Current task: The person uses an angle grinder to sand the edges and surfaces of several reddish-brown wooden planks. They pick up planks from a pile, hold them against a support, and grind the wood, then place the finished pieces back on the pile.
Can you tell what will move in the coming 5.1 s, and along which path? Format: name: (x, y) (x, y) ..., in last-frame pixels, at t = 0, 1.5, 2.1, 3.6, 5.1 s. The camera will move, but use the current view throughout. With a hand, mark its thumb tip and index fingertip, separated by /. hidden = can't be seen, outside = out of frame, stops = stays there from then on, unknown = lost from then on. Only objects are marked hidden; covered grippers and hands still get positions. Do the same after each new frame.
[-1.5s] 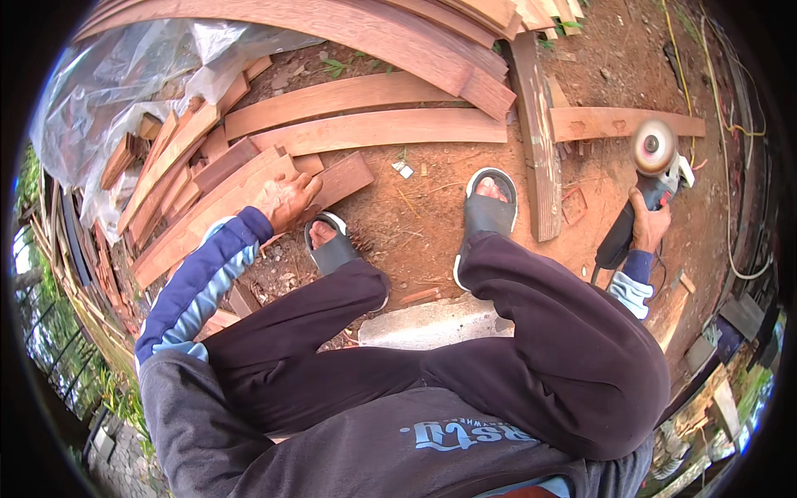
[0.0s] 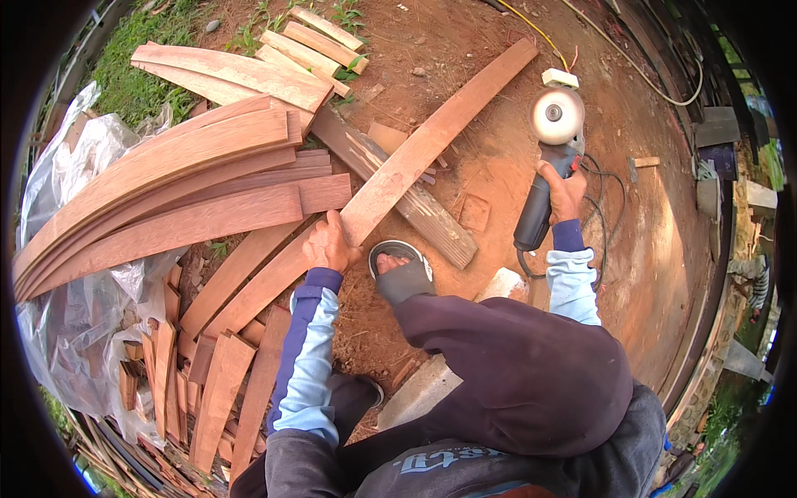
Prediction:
angle grinder: (552, 168) (553, 147) (545, 142) (551, 150) (565, 135)
shorter reddish-brown plank: (436, 131) (175, 388) (171, 376) stops
long reddish-brown plank: (264, 380) (264, 380) (264, 380) (271, 343) (311, 290)
left hand: (356, 247)/(331, 220) (181, 352)/(191, 350) (137, 299)/(132, 304) (267, 389)/(234, 370) (366, 235)/(330, 202)
right hand: (543, 163)/(550, 157) (538, 134)/(548, 150) (532, 137)/(540, 147) (540, 139)/(547, 147) (558, 128)/(560, 134)

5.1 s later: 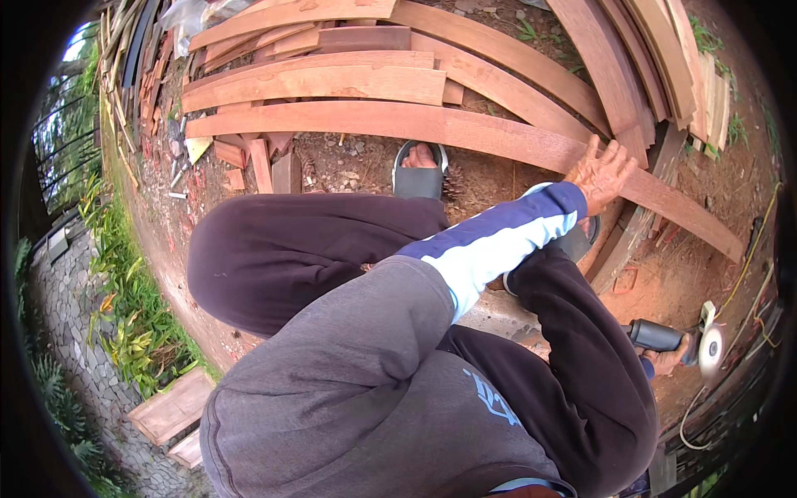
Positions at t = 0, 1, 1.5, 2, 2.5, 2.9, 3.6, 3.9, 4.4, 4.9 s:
angle grinder: (679, 342) (659, 345) (661, 331) (660, 319) (661, 323) (665, 309) (667, 275) (663, 275) (656, 272) (654, 268)
long reddish-brown plank: (498, 134) (594, 170) (589, 154) (537, 126) (521, 118) (575, 143) (596, 161) (592, 159) (579, 149) (584, 148)
left hand: (601, 196)/(628, 159) (528, 162)/(548, 126) (572, 165)/(589, 139) (572, 162)/(585, 137) (566, 163)/(576, 134) (557, 158)/(579, 130) (548, 154)/(569, 127) (551, 153)/(571, 126) (552, 154)/(572, 127) (545, 142)/(568, 119)
right hand: (685, 336)/(677, 337) (666, 340)/(662, 339) (665, 323)/(662, 323) (664, 311)/(666, 316) (664, 309)/(659, 310) (666, 301)/(668, 301) (658, 276)/(668, 282) (656, 279)/(667, 284) (647, 279)/(660, 282) (642, 278)/(656, 282)

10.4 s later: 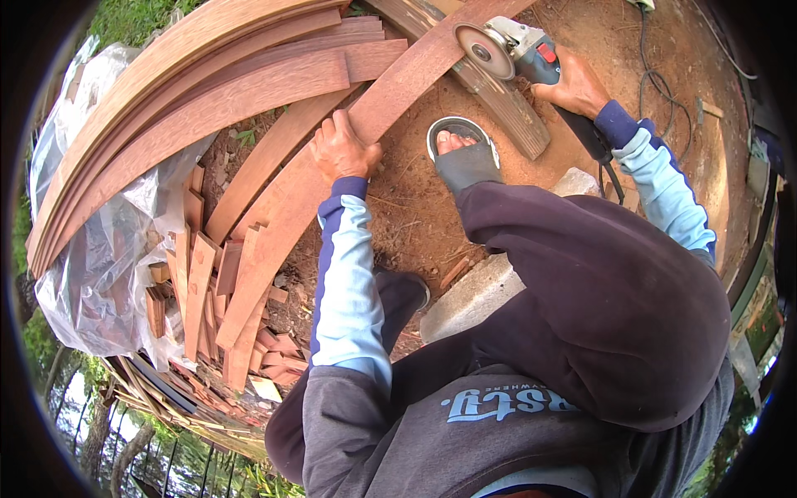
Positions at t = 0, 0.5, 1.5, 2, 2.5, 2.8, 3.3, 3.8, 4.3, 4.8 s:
angle grinder: (537, 66) (538, 63) (535, 62) (533, 59) (531, 57) (530, 56) stops
right hand: (539, 85)/(552, 65) (538, 84)/(551, 62) (537, 83)/(543, 60) (535, 80)/(546, 60) (533, 79)/(549, 60) (532, 78)/(548, 58) (530, 77)/(548, 56) stops

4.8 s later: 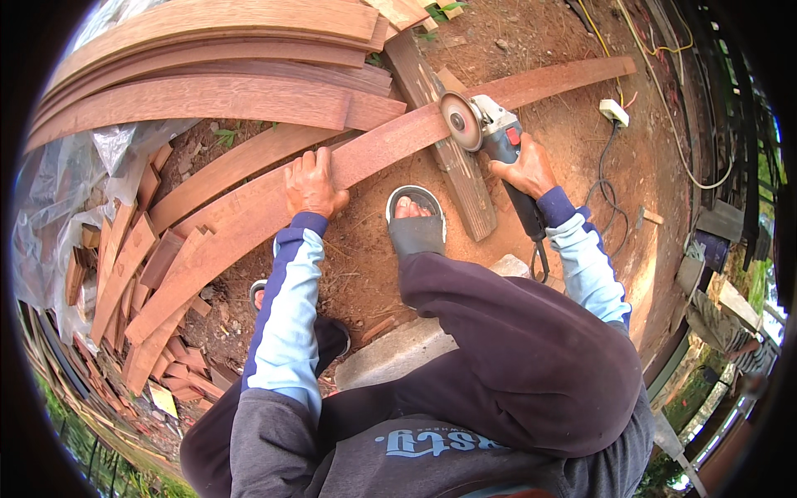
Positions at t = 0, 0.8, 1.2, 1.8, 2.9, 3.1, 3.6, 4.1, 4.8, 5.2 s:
angle grinder: (503, 144) (502, 139) (502, 138) (499, 131) (563, 117) (569, 134) (562, 154) (547, 163) (525, 157) (527, 157)
long reddish-brown plank: (347, 162) (347, 161) (348, 162) hidden (315, 182) (294, 198) (288, 195) (304, 195) stops
right hand: (496, 164)/(517, 148) (495, 159)/(514, 144) (494, 157)/(513, 143) (493, 149)/(512, 135) (550, 113)/(558, 114) (559, 128)/(559, 132) (556, 146)/(550, 148) (546, 158)/(537, 158) (552, 167)/(515, 150) (547, 171)/(512, 155)

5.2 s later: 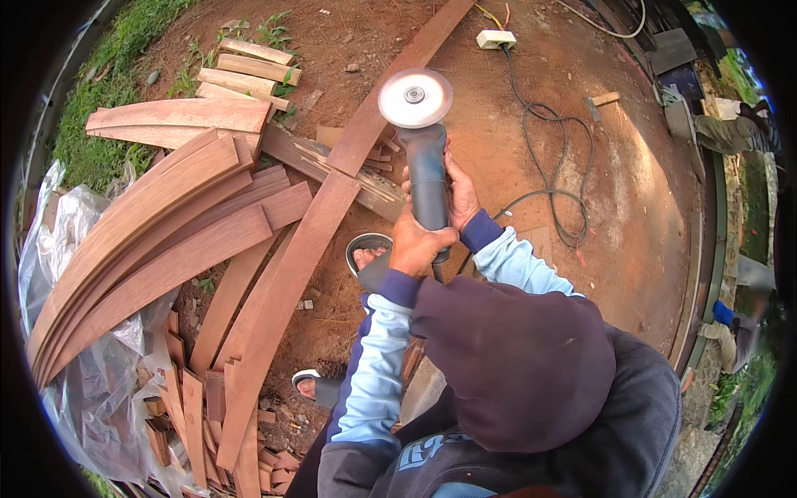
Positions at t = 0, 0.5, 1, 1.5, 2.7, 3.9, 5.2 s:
angle grinder: (423, 152) (420, 152) (437, 157) (457, 158) (484, 131) (473, 137) (469, 139)
left hand: (454, 233)/(436, 205) (446, 229)/(419, 214) (465, 233)/(423, 215) (438, 238)/(410, 217) (383, 246)/(374, 232) outside/(575, 475) (321, 251)/(282, 238)
right hand: (450, 148)/(413, 158) (411, 175)/(411, 180) (428, 181)/(425, 181) (448, 171)/(443, 171) (468, 138)/(467, 144) (463, 140)/(475, 156) (393, 186)/(394, 177)

